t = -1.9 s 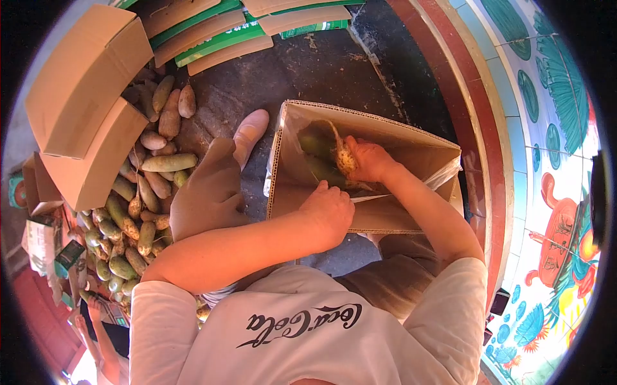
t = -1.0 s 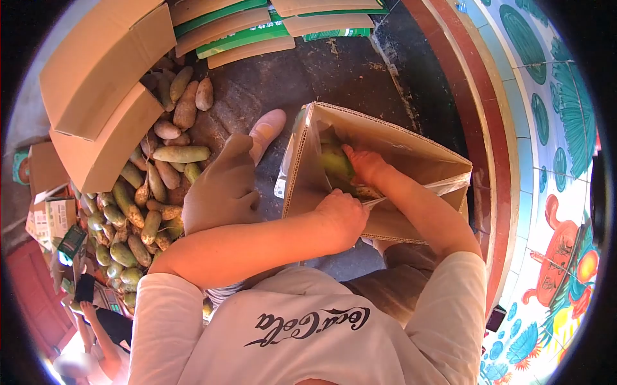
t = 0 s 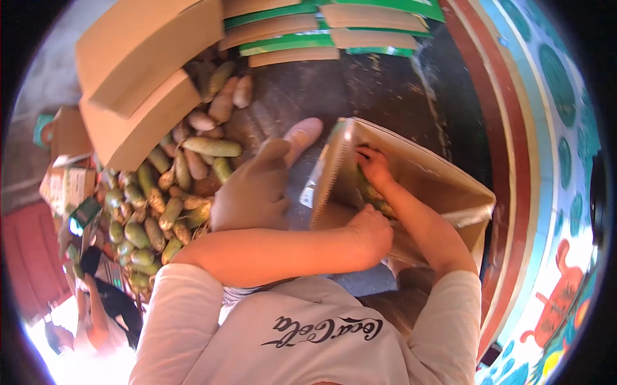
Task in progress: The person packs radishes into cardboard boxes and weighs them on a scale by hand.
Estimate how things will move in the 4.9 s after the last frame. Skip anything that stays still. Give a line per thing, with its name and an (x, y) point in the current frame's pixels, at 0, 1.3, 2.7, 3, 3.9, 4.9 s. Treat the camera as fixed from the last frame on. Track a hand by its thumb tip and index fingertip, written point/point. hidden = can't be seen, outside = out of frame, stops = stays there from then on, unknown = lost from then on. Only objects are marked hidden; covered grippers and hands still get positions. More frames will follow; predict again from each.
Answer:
plump green radish with long root: hidden hidden (188, 263) (183, 264) (181, 168) (468, 160)
clear plastic liner bag: (410, 202) (407, 196) (386, 208) (388, 212) (420, 228) (420, 228)
left hand: (369, 249)/(371, 238) (232, 210)/(234, 194) (190, 273)/(186, 260) (189, 271)/(177, 254) (107, 177)/(139, 121) (336, 89)/(331, 83)
right hand: (352, 155)/(354, 149) (469, 175)/(465, 162) (389, 222)/(392, 210) (389, 221)/(392, 208) (257, 206)/(210, 169) (464, 223)/(496, 172)

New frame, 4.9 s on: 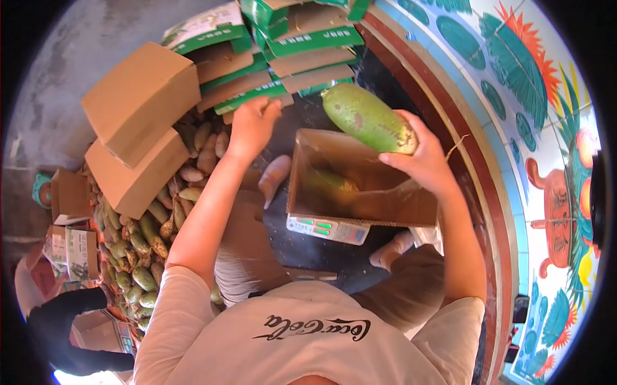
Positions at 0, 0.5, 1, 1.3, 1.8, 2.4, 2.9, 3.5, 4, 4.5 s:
plump green radish with long root: (368, 118) (391, 170) (376, 193) (377, 195) (374, 199) hidden hidden hidden hidden hidden
clear plastic liner bag: (364, 183) (370, 190) (366, 194) (366, 196) (365, 197) (346, 179) (341, 183) (353, 185) (357, 182) (357, 177)
left hand: (278, 111)/(276, 109) (370, 231)/(347, 216) (363, 243)/(347, 222) (363, 243)/(352, 220) (361, 244)/(356, 218) (363, 238)/(360, 226) (248, 178)/(247, 156) (199, 303)/(197, 305) (241, 308)/(232, 300) (268, 282)/(252, 280)
right hand: (384, 157)/(393, 116) (413, 182)/(410, 156) (387, 195)/(386, 184) (386, 202)/(390, 185) (383, 215)/(382, 190) (386, 209)/(386, 196) (371, 194)/(372, 196) stops

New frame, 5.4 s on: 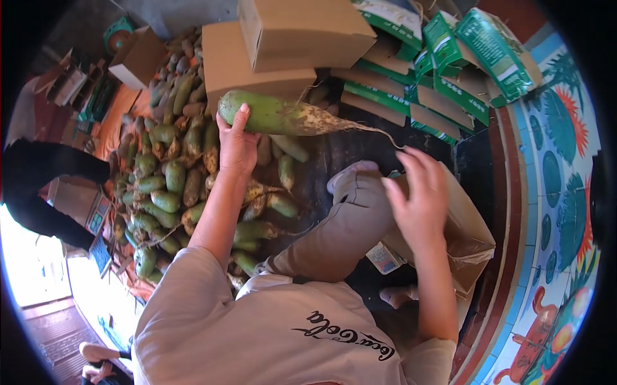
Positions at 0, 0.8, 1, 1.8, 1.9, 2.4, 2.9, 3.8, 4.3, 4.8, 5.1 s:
long green radish with thin root: (275, 115) (372, 111) (394, 111) (490, 234) (485, 242) (454, 232) (454, 234) (403, 221) hidden hidden hidden
clear plastic liner bag: (461, 236) (461, 236) (461, 236) (461, 236) (461, 236) (451, 238) (444, 237) (451, 237) (446, 219) (442, 216) (462, 220)
left hand: (246, 107)/(232, 98) (315, 64)/(326, 68) (341, 63)/(349, 68) (447, 215)/(453, 198) (446, 243)/(447, 217) (425, 265)/(417, 239) (415, 263)/(413, 242) (409, 250)/(410, 246) (410, 255)/(410, 252) (416, 255)/(419, 252) (436, 233)/(441, 220)
right hand: (390, 183)/(403, 156) (401, 157)/(420, 116) (409, 161)/(434, 121) (492, 266)/(507, 246) (488, 270)/(501, 255) (459, 248)/(463, 246) (461, 253)/(467, 244) (400, 230)/(398, 230) (412, 221)/(416, 210) (412, 215)/(411, 211) (433, 221)/(434, 214)

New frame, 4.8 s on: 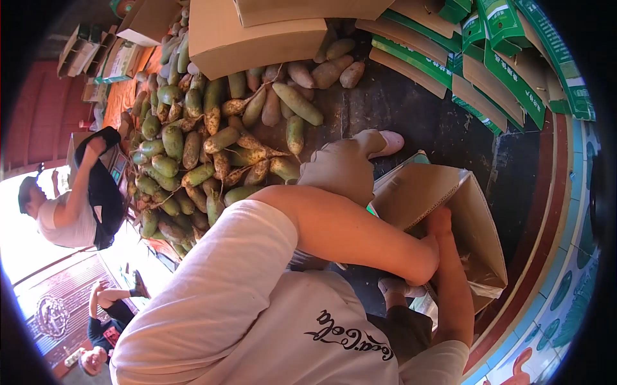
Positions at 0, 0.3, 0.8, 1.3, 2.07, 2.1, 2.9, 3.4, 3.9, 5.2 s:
short green radish: (199, 175) (199, 175) (199, 175) (199, 175) (199, 175) (199, 175) (199, 175) (203, 173) (215, 122) (506, 277)
clear plastic liner bag: (458, 236) (478, 254) (443, 251) (447, 256) (451, 251) (451, 251) (451, 254) stops
left hand: (412, 272)/(419, 266) (429, 277)/(445, 258) (245, 187)/(243, 181) (268, 194)/(270, 180) (268, 205)/(273, 191) (268, 206)/(274, 192) (203, 186)/(196, 172) (205, 187)/(191, 176) (226, 151)/(229, 125) (516, 225)/(524, 223)
right hand: (429, 212)/(429, 208) (445, 239)/(449, 230) (443, 273)/(445, 266) (444, 278)/(441, 280) (446, 279)/(446, 277) (447, 280)/(446, 276) (447, 279)/(449, 274) (447, 278)/(450, 272) (415, 269)/(429, 259) (485, 315)/(509, 273)

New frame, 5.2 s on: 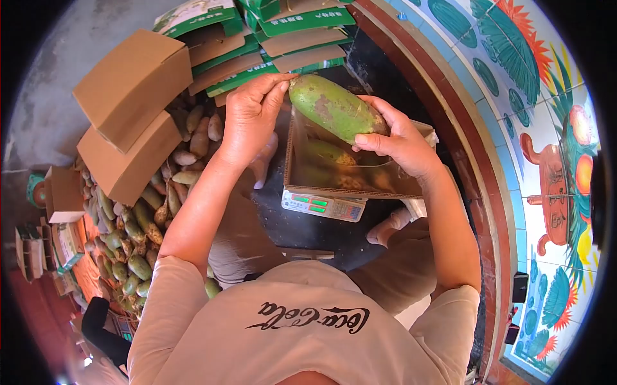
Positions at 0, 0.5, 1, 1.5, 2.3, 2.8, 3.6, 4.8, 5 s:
short green radish: (337, 109) (384, 142) (365, 149) (358, 146) (359, 153) (359, 152) (359, 150) (320, 159) (320, 159)
clear plastic liner bag: (352, 168) (363, 162) (363, 174) (361, 176) (365, 176) (366, 176) (366, 172) (365, 155) (372, 149)
left hand: (286, 85)/(293, 77) (344, 170)/(337, 145) (359, 204)/(336, 195) (360, 211)/(338, 195) (361, 211)/(340, 193) (361, 211)/(344, 190) (359, 211)/(346, 187) (249, 146)/(253, 133) (167, 200)/(166, 197)
right hand: (356, 141)/(353, 106) (403, 160)/(405, 137) (386, 157)/(380, 151) (369, 159)/(375, 142) (371, 170)/(375, 162) (372, 166)/(377, 159) (384, 156)/(383, 155) (379, 161)/(378, 156) (376, 183)/(375, 181)

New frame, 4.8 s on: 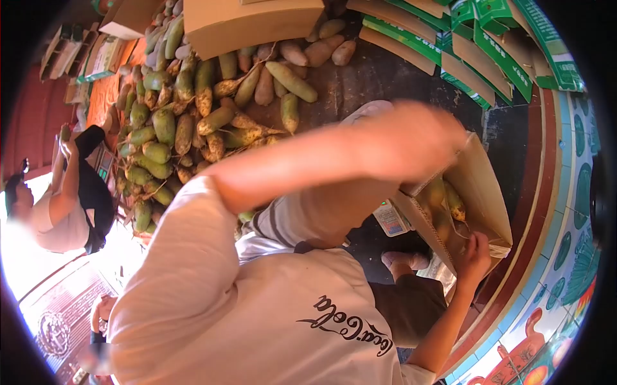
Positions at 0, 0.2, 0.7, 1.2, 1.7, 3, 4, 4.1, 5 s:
large muddy green radish: hidden hidden (175, 193) (175, 193) (180, 176) (189, 110) (460, 144) (495, 163) (524, 229)
left hand: (451, 159)/(458, 146) (268, 91)/(267, 87) (208, 185)/(204, 180) (230, 189)/(213, 178) (207, 169)/(185, 154) (212, 21)/(229, 6) outside/(367, 1) (371, 0)/(407, 10) (502, 164)/(501, 164)
right hand: (473, 239)/(475, 234) (462, 258)/(462, 255) (395, 244)/(397, 240) (387, 251)/(392, 240) (407, 244)/(413, 233) (336, 139)/(379, 67) (449, 162)/(480, 121) (465, 172)/(499, 142) (504, 263)/(526, 244)

